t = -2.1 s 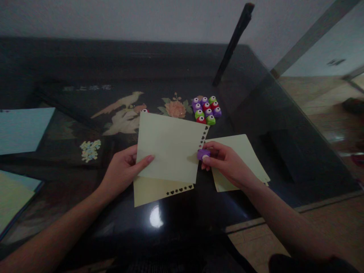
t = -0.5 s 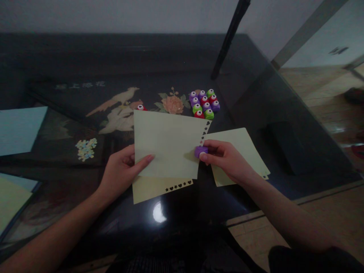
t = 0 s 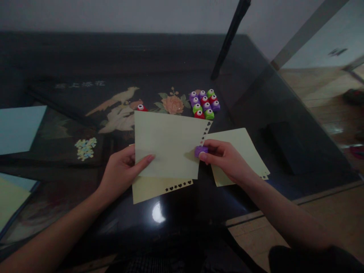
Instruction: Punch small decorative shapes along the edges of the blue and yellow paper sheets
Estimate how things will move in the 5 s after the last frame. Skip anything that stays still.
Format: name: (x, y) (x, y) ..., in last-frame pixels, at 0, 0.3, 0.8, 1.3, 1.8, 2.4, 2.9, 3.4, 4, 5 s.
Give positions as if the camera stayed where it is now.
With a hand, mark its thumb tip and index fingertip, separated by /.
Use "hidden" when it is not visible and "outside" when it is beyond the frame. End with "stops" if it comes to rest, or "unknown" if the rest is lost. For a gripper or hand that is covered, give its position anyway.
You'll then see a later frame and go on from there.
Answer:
pale green paper sheet: (170, 146) (171, 146) (172, 146) (172, 146) (171, 146) (172, 145) (170, 142) (163, 138) (162, 138) (160, 135)
purple craft punch: (201, 152) (201, 152) (198, 152) (196, 152) (196, 152) (201, 154) (201, 156) (207, 155) (214, 156) (217, 173)
left hand: (154, 157)/(154, 151) (154, 157)/(154, 152) (154, 157)/(155, 152) (154, 158)/(155, 154) (154, 159)/(156, 154) (154, 157)/(155, 152) (154, 155)/(154, 149) (148, 151)/(149, 143) (148, 149)/(148, 143) (143, 146)/(145, 138)
right hand: (196, 157)/(196, 151) (196, 157)/(196, 152) (197, 157)/(198, 154) (198, 157)/(201, 155) (197, 157)/(199, 154) (198, 157)/(198, 151) (199, 155)/(196, 147) (202, 152)/(199, 143) (213, 137)/(202, 146) (206, 151)/(201, 158)

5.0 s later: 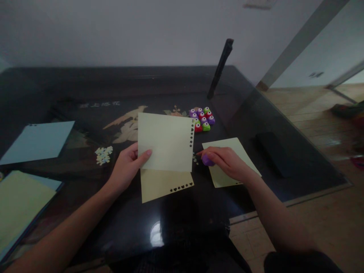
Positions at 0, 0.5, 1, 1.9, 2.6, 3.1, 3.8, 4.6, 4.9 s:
pale green paper sheet: (166, 143) (166, 143) (167, 145) (167, 146) (168, 147) (169, 147) (174, 151) (205, 153) (229, 155)
purple craft punch: (208, 159) (211, 149) (222, 128) (214, 125) stops
left hand: (153, 151)/(154, 146) (153, 151)/(154, 145) (154, 152)/(155, 147) (155, 152)/(154, 148) (157, 153)/(156, 149) (156, 153)/(156, 149) (160, 157)/(162, 153) (181, 142)/(179, 137) (208, 140)/(207, 133)
right hand: (204, 155)/(200, 162) (211, 143)/(204, 145) (220, 131)/(219, 121) (217, 128)/(214, 123) (215, 128)/(212, 122) (212, 133)/(209, 134) (205, 130)/(200, 130) (229, 145)/(226, 135) (251, 154)/(251, 144)

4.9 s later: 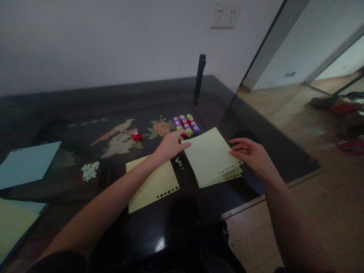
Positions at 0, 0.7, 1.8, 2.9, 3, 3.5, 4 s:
left hand: (190, 144)/(189, 138) (193, 155)/(193, 148) (200, 197)/(200, 174) (206, 148)/(207, 141) (207, 148)/(207, 142) (191, 144)/(198, 137) (139, 135)/(137, 130)
right hand: (230, 152)/(230, 143) (233, 153)/(231, 149) (236, 158)/(234, 158) (227, 176)/(223, 168) (226, 176)/(223, 168) (230, 176)/(227, 167) (182, 163)/(177, 160)

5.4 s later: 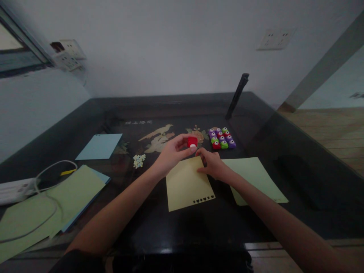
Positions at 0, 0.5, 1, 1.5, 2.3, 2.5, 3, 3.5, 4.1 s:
red craft punch: (192, 143) (186, 171) (187, 171) (209, 176) stops
yellow paper sheet: (188, 184) (186, 185) (203, 162) (229, 137) (220, 145) stops
left hand: (197, 149)/(196, 139) (189, 176)/(190, 169) (191, 178)/(191, 165) (216, 183)/(213, 172) (214, 183)/(210, 178) (214, 182)/(210, 179) stops
right hand: (199, 169)/(197, 158) (196, 173)/(195, 157) (213, 170)/(212, 165) (236, 156)/(239, 157) (228, 162)/(231, 163) (226, 163)/(229, 163) (224, 164)/(227, 163) (225, 165)/(228, 167) (225, 166)/(230, 169)

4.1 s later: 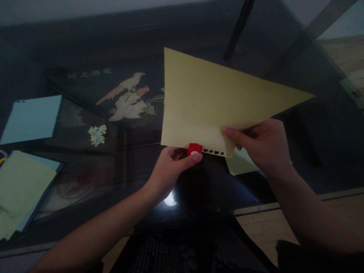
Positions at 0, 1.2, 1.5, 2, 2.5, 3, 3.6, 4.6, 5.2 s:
red craft punch: (195, 150) (196, 151) (196, 150) (196, 150) (204, 141) (208, 141) (208, 144) (200, 156) (199, 154)
yellow paper sheet: (216, 103) (215, 107) (215, 109) (216, 109) (225, 98) (225, 102) (227, 99) (238, 85) (221, 98)
left hand: (204, 156)/(199, 151) (204, 156)/(200, 145) (204, 156)/(201, 147) (203, 155)/(200, 143) (214, 145)/(208, 138) (216, 144)/(211, 136) (215, 153)/(211, 143) (201, 160)/(209, 143) (205, 160)/(211, 144)
right hand: (221, 131)/(228, 136) (221, 132)/(225, 132) (221, 133)/(226, 134) (222, 132)/(227, 134) (232, 124)/(234, 123) (233, 122)/(234, 119) (235, 121)/(235, 119) (240, 116)/(242, 112) (231, 119)/(227, 117)

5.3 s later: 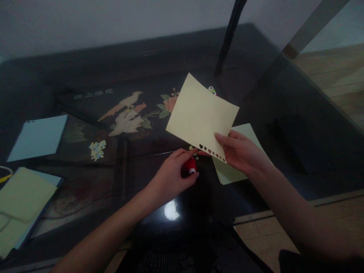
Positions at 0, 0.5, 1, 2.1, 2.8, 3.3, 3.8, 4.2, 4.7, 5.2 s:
red craft punch: (191, 165) (190, 166) (190, 159) (187, 153) (192, 122) (193, 124) (198, 121) (199, 120) stops
yellow paper sheet: (203, 118) (202, 118) (230, 96) (271, 86) (251, 127) (259, 127) (255, 127) (251, 130) (243, 144) (240, 152)
left hand: (196, 172)/(202, 153) (196, 173)/(201, 155) (195, 161)/(203, 155) (192, 159)/(194, 149) (201, 119)/(189, 119) (191, 129)/(193, 121) (201, 124)/(197, 119) (204, 123)/(200, 115) (216, 125)/(218, 117) (211, 135)/(214, 131)
right hand: (212, 134)/(210, 131) (211, 135)/(207, 132) (230, 120)/(228, 119) (265, 114)/(258, 109) (262, 135)/(255, 131) (266, 136)/(262, 132) (266, 136)/(259, 131) (262, 138)/(256, 134) (263, 136)/(257, 135) (253, 141)/(255, 130)

